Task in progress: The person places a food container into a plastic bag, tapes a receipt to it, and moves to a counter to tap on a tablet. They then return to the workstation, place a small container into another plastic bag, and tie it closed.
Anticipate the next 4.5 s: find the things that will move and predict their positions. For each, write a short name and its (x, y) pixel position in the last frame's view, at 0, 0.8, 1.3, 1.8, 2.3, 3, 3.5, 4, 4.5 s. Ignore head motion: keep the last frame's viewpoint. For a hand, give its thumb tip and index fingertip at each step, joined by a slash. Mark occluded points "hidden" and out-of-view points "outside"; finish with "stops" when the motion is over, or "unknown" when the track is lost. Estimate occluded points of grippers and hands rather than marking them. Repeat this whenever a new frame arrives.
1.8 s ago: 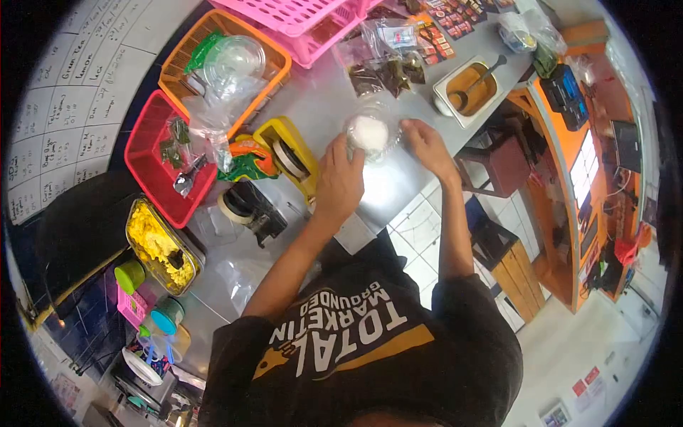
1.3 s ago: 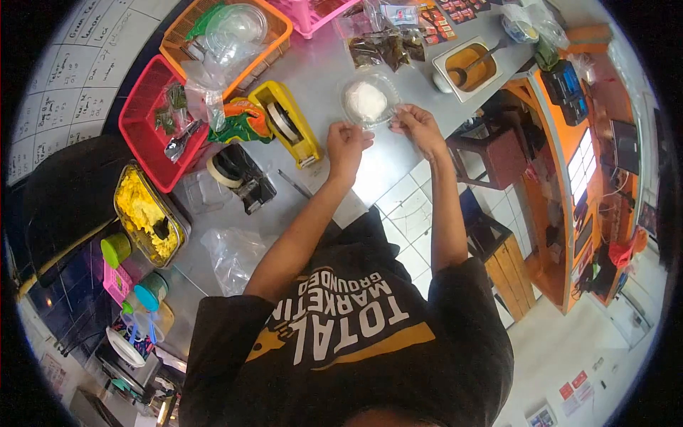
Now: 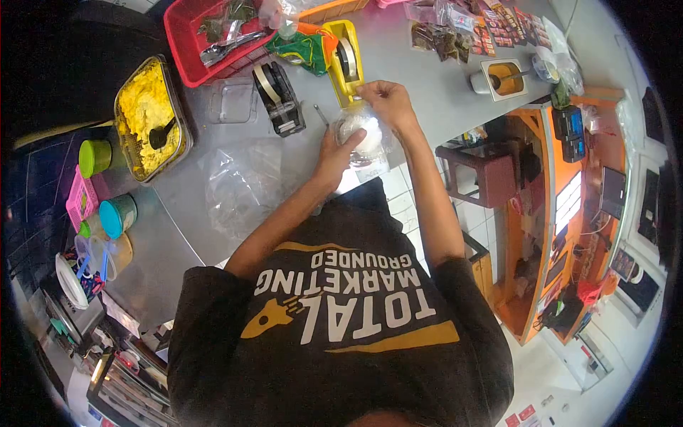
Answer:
clear round container of rice: (361, 135) (370, 135) (366, 135) (373, 167) (368, 158) (343, 183) (201, 267) (232, 279) (288, 187)
clear plastic lid: (361, 130) (372, 132) (368, 131) (374, 164) (370, 154) (349, 179) (204, 261) (235, 267) (289, 179)
clear plastic carrier bag: (245, 187) (245, 187) (245, 187) (245, 187) (245, 187) (245, 187) (244, 190) (233, 223) (281, 218)
left hand: (365, 132)/(354, 119) (364, 127)/(358, 115) (360, 130)/(354, 118) (372, 169)/(359, 149) (368, 161)/(354, 137) (342, 206)/(349, 152) (193, 283)/(184, 244) (215, 287)/(220, 236) (287, 182)/(273, 160)
right hand: (359, 91)/(361, 95) (382, 163)/(382, 158) (403, 132)/(397, 132) (361, 111)/(360, 110) (358, 106)/(360, 108) (355, 160)/(349, 162) (279, 207)/(279, 198) (251, 201)/(257, 198) (287, 183)/(297, 169)

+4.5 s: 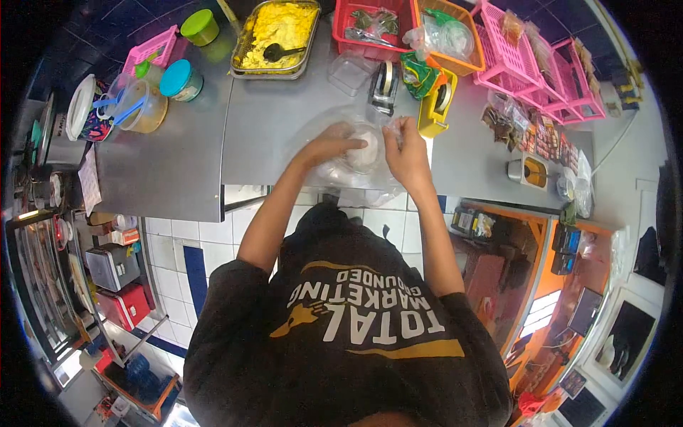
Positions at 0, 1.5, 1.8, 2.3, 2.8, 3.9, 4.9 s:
clear plastic carrier bag: (352, 158) (330, 135) stops
left hand: (364, 144)/(355, 128) (381, 105)/(373, 70) (471, 188)/(475, 185) (530, 224)/(530, 222) (539, 229)/(538, 226) (537, 229)/(534, 225) (533, 228)/(531, 223)
right hand: (386, 129)/(397, 126) (502, 189)/(500, 187) (554, 232)/(554, 233) (593, 265)/(591, 267) (589, 245)/(591, 248) (589, 243)/(588, 245) (588, 239)/(588, 244)

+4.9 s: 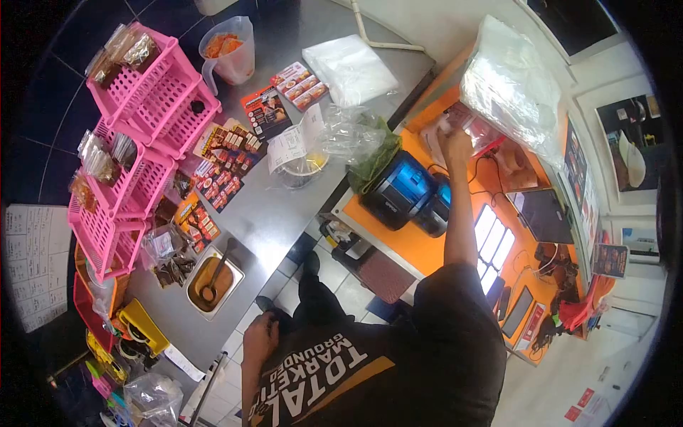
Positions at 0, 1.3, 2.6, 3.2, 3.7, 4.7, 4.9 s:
clear bag of white plastic spoons: (438, 137) (471, 143) (463, 148) (457, 144) (451, 144) stops
wrapped white plastic spoon: hidden (480, 150) (494, 161) (496, 174) (347, 242) (127, 372) (127, 372)
left hand: (276, 324)/(272, 316) (466, 158)/(463, 131) (468, 145)/(461, 152) (456, 136)/(450, 133) (300, 282)/(298, 275) outside outside
right hand: (441, 132)/(453, 132) (479, 148)/(483, 149) (508, 168)/(503, 165) (510, 186)/(505, 182) (354, 254)/(353, 245) (138, 394)/(134, 392) (159, 404)/(155, 402)

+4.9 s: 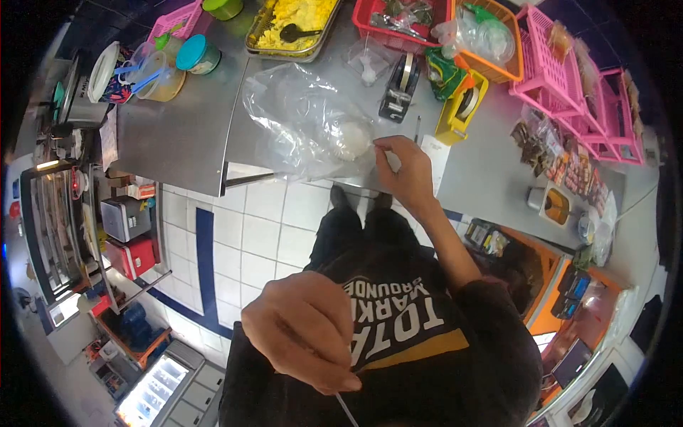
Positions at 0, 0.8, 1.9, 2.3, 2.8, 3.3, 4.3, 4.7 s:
clear round container of rice: (348, 139) (333, 131) hidden hidden hidden (382, 192) (491, 245) (490, 242)
clear plastic lid: (348, 137) (322, 122) hidden hidden hidden hidden (499, 242) (496, 238)
clear plastic carrier bag: (304, 121) (334, 133) (354, 139) (314, 99) (328, 129) (434, 226) (558, 251) (550, 232)
thin white cable tie: (346, 409) (284, 343) stops
left hand: (329, 395)/(337, 384) (264, 96)/(277, 101) (354, 130)/(364, 111) (326, 149)/(328, 111) (334, 149)/(342, 132) (398, 176)/(413, 213) (503, 249)/(506, 204) (493, 264)/(508, 203)
right hand: (381, 153)/(382, 145) (363, 128)/(358, 100) (330, 162)/(370, 113) (319, 129)/(346, 110) (321, 139)/(341, 121) (400, 202)/(401, 192) (555, 236)/(549, 229) (543, 233)/(535, 232)

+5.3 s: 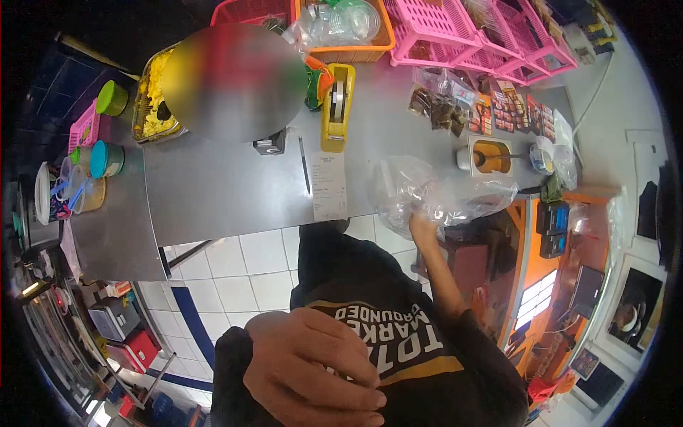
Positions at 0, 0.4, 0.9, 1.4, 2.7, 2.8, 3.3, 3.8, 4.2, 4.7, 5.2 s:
clear round container of rice: (402, 197) (389, 188) (373, 173) hidden hidden (385, 201) (400, 209) (398, 212) (397, 218) (389, 210) hidden
clear plastic carrier bag: (432, 195) (414, 176) (400, 160) (402, 144) (397, 139) (400, 148) (418, 163) (408, 159) (411, 154) (412, 155) (407, 159)
thin white cable tie: hidden hidden hidden hidden hidden hidden hidden (412, 214) (405, 192) (394, 162) hidden
left hand: (371, 415)/(368, 408) (369, 169)/(372, 176) (379, 179)/(384, 173) (376, 174)/(379, 174) (384, 178)/(380, 177) (391, 186)/(386, 187) (401, 194)/(401, 192) (403, 191)/(400, 190) (407, 195)/(403, 192) (406, 198)/(402, 199) (391, 195)/(388, 200)
right hand: (412, 208)/(417, 188) (404, 179)/(409, 158) (392, 174)/(394, 161) (390, 174)/(396, 162) (401, 190)/(404, 185) (402, 188)/(404, 185) (409, 190)/(406, 185) (413, 188)/(408, 184) (412, 189)/(407, 183) (406, 192)/(404, 190) (399, 209)/(400, 205)

